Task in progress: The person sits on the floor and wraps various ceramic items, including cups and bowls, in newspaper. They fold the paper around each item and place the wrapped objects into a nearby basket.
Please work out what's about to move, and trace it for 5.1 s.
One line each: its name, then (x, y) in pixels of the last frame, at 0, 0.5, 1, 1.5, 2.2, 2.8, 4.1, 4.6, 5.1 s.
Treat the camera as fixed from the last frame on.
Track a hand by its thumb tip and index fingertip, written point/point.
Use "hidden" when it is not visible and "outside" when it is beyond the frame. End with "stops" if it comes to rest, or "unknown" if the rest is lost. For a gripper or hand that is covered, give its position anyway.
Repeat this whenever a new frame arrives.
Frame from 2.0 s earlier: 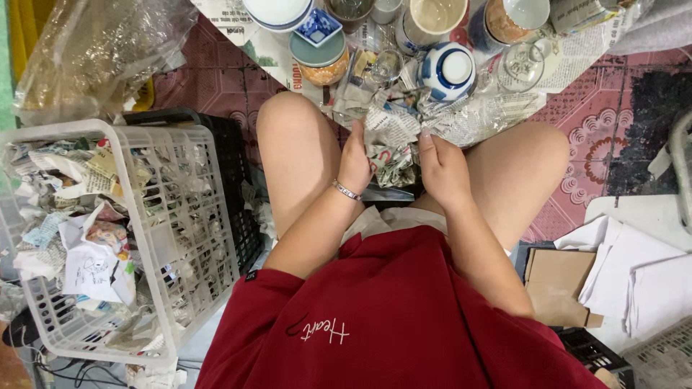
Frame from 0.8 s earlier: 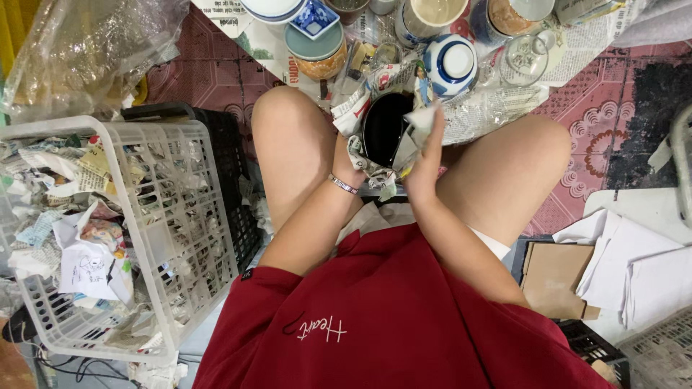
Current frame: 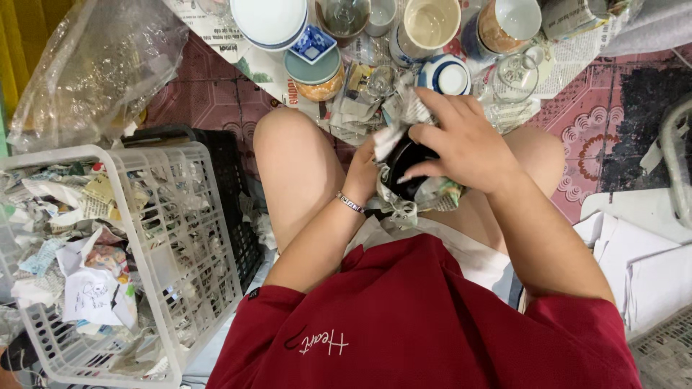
glossy black ceramic dish: (409, 165) (432, 158) (519, 38) outside outside outside hidden hidden hidden
crumpled newspaper sheet: (411, 178) (406, 182) (402, 162) (393, 166) (396, 157) (431, 182) (412, 175) (391, 202) (385, 200)
left hand: (392, 152)/(396, 129) (385, 141)/(393, 131) (385, 142)/(390, 134) (380, 143)/(389, 135) (381, 138)/(399, 130) (419, 195)/(411, 149) (388, 183)/(391, 169) (375, 182)/(376, 177) (339, 181)/(353, 174)
right hand: (410, 174)/(416, 128) (446, 133)/(448, 112) unknown

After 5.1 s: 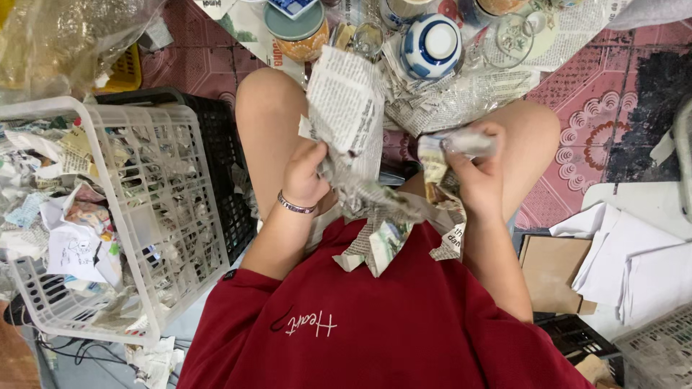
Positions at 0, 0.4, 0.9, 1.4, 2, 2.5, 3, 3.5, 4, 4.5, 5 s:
crumpled newspaper sheet: (373, 168) (371, 159) (414, 178) (403, 145) (399, 150) (402, 163) (398, 146) (371, 169) (305, 182) (58, 218) outside
left hand: (325, 143)/(340, 138) (355, 150)/(362, 144) (289, 127)/(314, 107) (347, 152)/(375, 125) (357, 133)/(375, 131) (365, 147)/(371, 126) (387, 188)/(384, 136) (364, 143)/(376, 134) (314, 174)/(307, 153) (99, 207)/(81, 200) (112, 162)/(88, 147)
right hand: (450, 151)/(474, 126) (405, 184)/(405, 159) (455, 177)/(453, 153) (448, 145)/(458, 118) (427, 157)/(436, 127) (451, 148)/(445, 136) (419, 166)/(424, 144) (378, 202)/(364, 158) (334, 213)/(328, 194) (361, 184)/(355, 171) (372, 183)/(359, 163)

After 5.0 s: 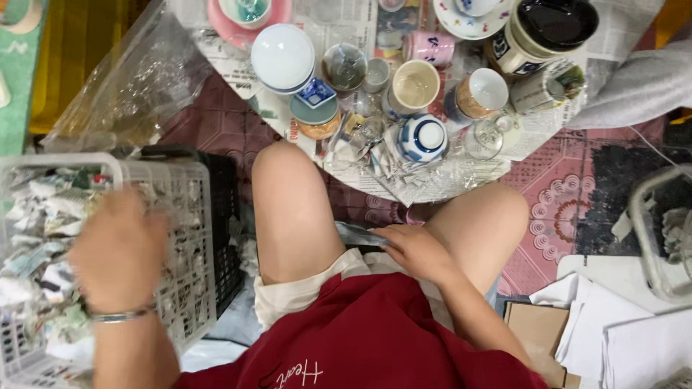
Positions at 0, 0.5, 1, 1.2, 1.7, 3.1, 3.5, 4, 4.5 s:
newspaper-wrapped cup: hidden outside outside outside (428, 116) (339, 224) (292, 201) (302, 185) (348, 195)
cream ceramic cup: (414, 85) (414, 85) (414, 85) (414, 85) (414, 85) (414, 85) (414, 85) (414, 85) (414, 100)
left hand: (166, 220)/(148, 207) (375, 187)/(374, 181) (360, 171)/(362, 171) (359, 174)/(362, 177) (337, 183)/(352, 155) (309, 196)/(357, 193) (260, 188)/(301, 166) (265, 180)/(300, 150) (317, 179)/(356, 164)
right hand: (386, 247)/(374, 229) (509, 12)/(510, 3) outside outside (424, 158)/(439, 148) (369, 165)/(380, 117) (287, 130)/(266, 52) (297, 117)/(294, 63) (397, 129)/(407, 82)

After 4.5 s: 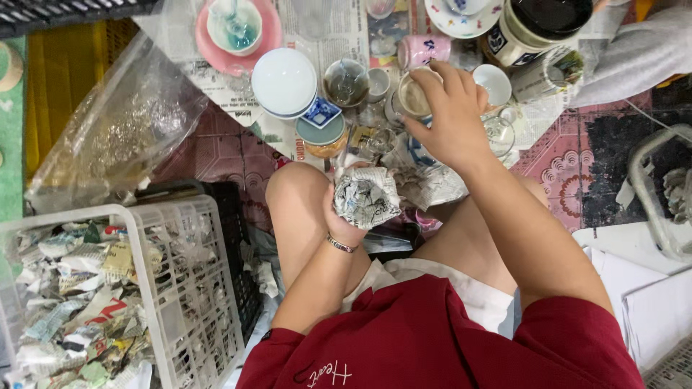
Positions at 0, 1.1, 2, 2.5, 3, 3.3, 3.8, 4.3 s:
newspaper-wrapped cup: (365, 197) (366, 192) (371, 188) (372, 185) (373, 206) (352, 209) (329, 210) (347, 201)
cream ceramic cup: (419, 93) (464, 68) (632, 41) (608, 61) (595, 49) stops
stacked white bowls with blue trim: (284, 82) (284, 82) (284, 82) (284, 82) (284, 82) (284, 82) (306, 69) (665, 33)
left hand: (329, 184)/(366, 163) (328, 181)/(363, 159) (336, 177)/(367, 158) (337, 174)/(366, 157) (335, 191)/(377, 177) (314, 196)/(355, 176) (291, 203)/(326, 178) (308, 193)/(336, 168)
right hand: (407, 125)/(414, 76) (449, 99)/(492, 26) (603, 61)/(675, 20) (601, 63)/(637, 29) (574, 20)/outside (300, 131)/(278, 48) (305, 113)/(289, 35) (612, 46)/outside

